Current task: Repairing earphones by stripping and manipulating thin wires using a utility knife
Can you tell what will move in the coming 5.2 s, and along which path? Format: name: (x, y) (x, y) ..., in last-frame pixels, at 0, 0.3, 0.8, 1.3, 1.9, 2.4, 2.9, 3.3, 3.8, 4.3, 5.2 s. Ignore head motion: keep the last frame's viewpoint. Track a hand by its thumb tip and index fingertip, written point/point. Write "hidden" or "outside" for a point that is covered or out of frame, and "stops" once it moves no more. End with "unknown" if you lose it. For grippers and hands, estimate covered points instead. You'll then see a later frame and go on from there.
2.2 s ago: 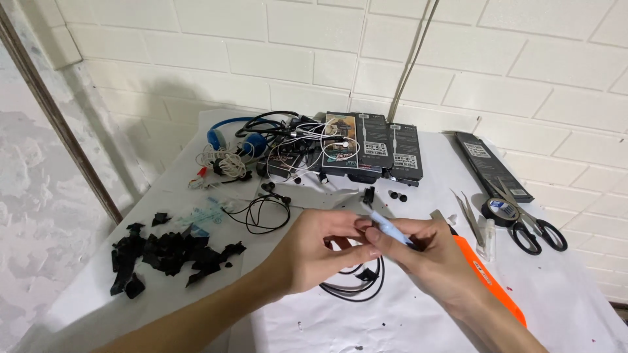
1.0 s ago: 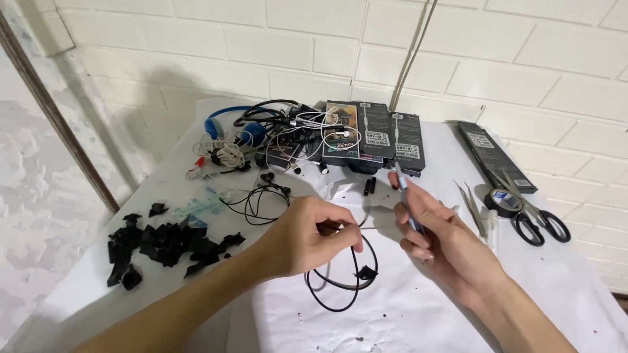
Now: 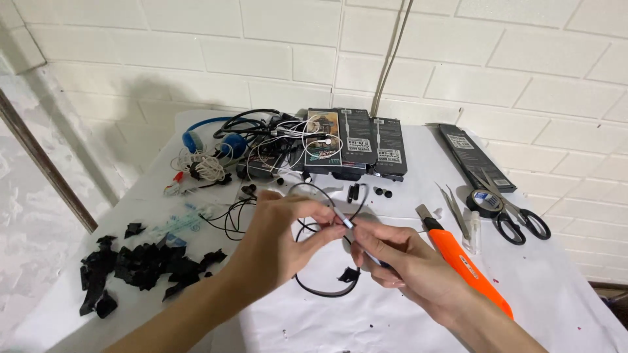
light blue craft knife: (359, 235) (379, 222) (378, 221) (385, 222) (356, 221) (383, 200) (371, 254) (382, 232) (374, 242) (376, 241) (381, 218)
black audio cable with jack plug: (329, 250) (323, 254) (320, 249) (319, 250) (320, 256) (317, 261) (310, 256) (323, 271) (331, 261) (325, 248) (325, 253)
scrap of black tape: (348, 276) (345, 279) (339, 274) (340, 271) (340, 268) (339, 270) (335, 267) (359, 268) (376, 287) stops
left hand: (349, 237)/(337, 228) (340, 233)/(344, 218) (342, 234)/(339, 233) (341, 230)/(344, 225) (333, 219)/(339, 225) (328, 215)/(332, 219) (306, 181)/(312, 181) (274, 207)/(264, 215) (336, 208)/(345, 249) (319, 208)/(332, 206) (339, 223)/(344, 224)
right hand: (356, 232)/(345, 248) (376, 212)/(357, 208) (376, 214)/(356, 204) (380, 211)/(352, 196) (360, 229)/(340, 200) (382, 207)/(359, 188) (363, 257)/(353, 265) (373, 238)/(357, 256) (356, 250)/(357, 272) (370, 216)/(372, 257) (380, 207)/(353, 206)

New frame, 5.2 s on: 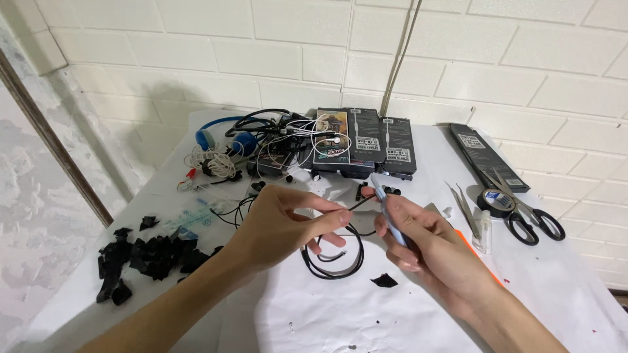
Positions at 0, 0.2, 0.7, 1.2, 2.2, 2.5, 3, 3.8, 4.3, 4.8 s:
light blue craft knife: (390, 214) (378, 225) (396, 215) (381, 234) (408, 205) (390, 230) (408, 206) (404, 211) (400, 213) (380, 231)
black audio cable with jack plug: (334, 247) (334, 247) (333, 252) (349, 261) (339, 254) (336, 272) (314, 275) (323, 281) (324, 285) (350, 282)
left hand: (348, 217)/(352, 219) (350, 219)/(353, 229) (342, 209)/(344, 233) (358, 223)/(351, 245) (335, 232)/(321, 255) (353, 206)/(356, 231) (335, 217)/(311, 251) (346, 204)/(344, 216) (352, 252)/(347, 258) (357, 227)/(357, 244)
right hand: (389, 203)/(362, 202) (377, 214)/(375, 245) (395, 206)/(367, 199) (376, 220)/(366, 243) (407, 189)/(393, 199) (386, 214)/(380, 229) (408, 192)/(389, 196) (402, 199)/(383, 199) (401, 201)/(377, 196) (376, 215)/(374, 237)

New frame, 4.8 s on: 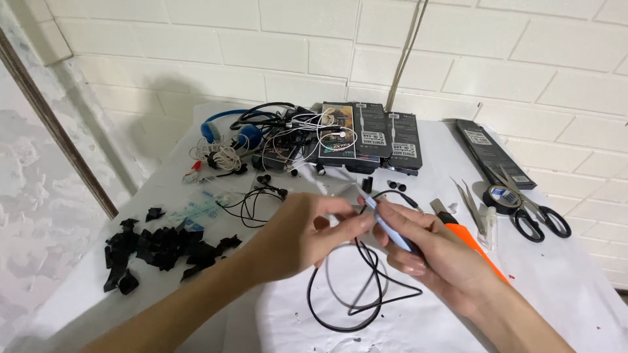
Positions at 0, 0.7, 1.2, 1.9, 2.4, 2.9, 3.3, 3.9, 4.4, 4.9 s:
light blue craft knife: (387, 226) (385, 232) (384, 229) (375, 204) (373, 203) (366, 208) (376, 201) (376, 199) (365, 208) (375, 196)
black audio cable with jack plug: (356, 277) (361, 281) (365, 289) (361, 283) stops
left hand: (365, 221)/(364, 238) (365, 226)/(363, 237) (361, 227)/(361, 231) (352, 208)/(359, 210) (351, 210)/(358, 220) (350, 212)/(351, 226) (348, 208)/(354, 219) (345, 205)/(353, 205) (345, 205)/(354, 208) (344, 205)/(349, 211)
right hand: (383, 210)/(380, 231) (376, 217)/(369, 235) (377, 213)/(367, 232) (379, 205)/(377, 246) (379, 205)/(376, 244) (376, 207)/(376, 249) (378, 204)/(382, 247) (378, 205)/(381, 246) (372, 211)/(376, 252) (381, 203)/(383, 241)

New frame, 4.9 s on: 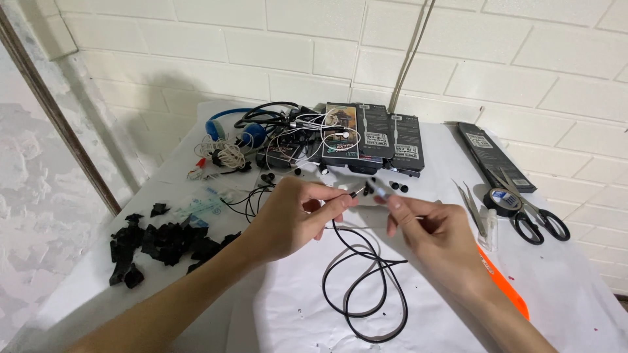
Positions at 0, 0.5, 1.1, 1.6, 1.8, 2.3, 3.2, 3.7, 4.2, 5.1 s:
light blue craft knife: (383, 195) (376, 204) (381, 198) (422, 213) (385, 237) (360, 206) (370, 205) (371, 210) (396, 229) (442, 202)
black audio cable with jack plug: (364, 279) (367, 280) (365, 277) (371, 258) (358, 259) (364, 255) (370, 254) (374, 254) (363, 258) (392, 277)
left hand: (352, 204)/(357, 210) (353, 207)/(358, 203) (345, 202)/(348, 192) (327, 185)/(324, 181) (331, 183)/(319, 184) (347, 201)/(339, 198) (365, 219)/(370, 220) (367, 223)/(372, 229) (364, 215)/(361, 236) (361, 299)/(359, 269)
right hand: (389, 202)/(389, 240) (384, 208)/(384, 244) (383, 207)/(385, 242) (399, 206)/(397, 196) (366, 231)/(366, 226) (368, 221)/(356, 211) (377, 215)/(370, 204) (381, 215)/(369, 217) (388, 207)/(371, 228) (415, 197)/(436, 225)

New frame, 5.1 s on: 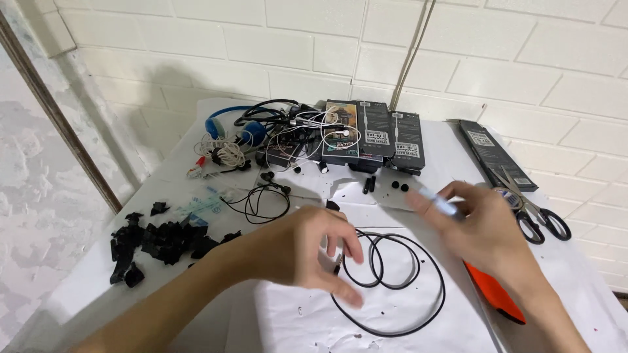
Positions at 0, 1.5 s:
left hand: (356, 300)/(355, 269) (292, 180)/(269, 159)
right hand: (412, 197)/(433, 225) (408, 201)/(416, 207)

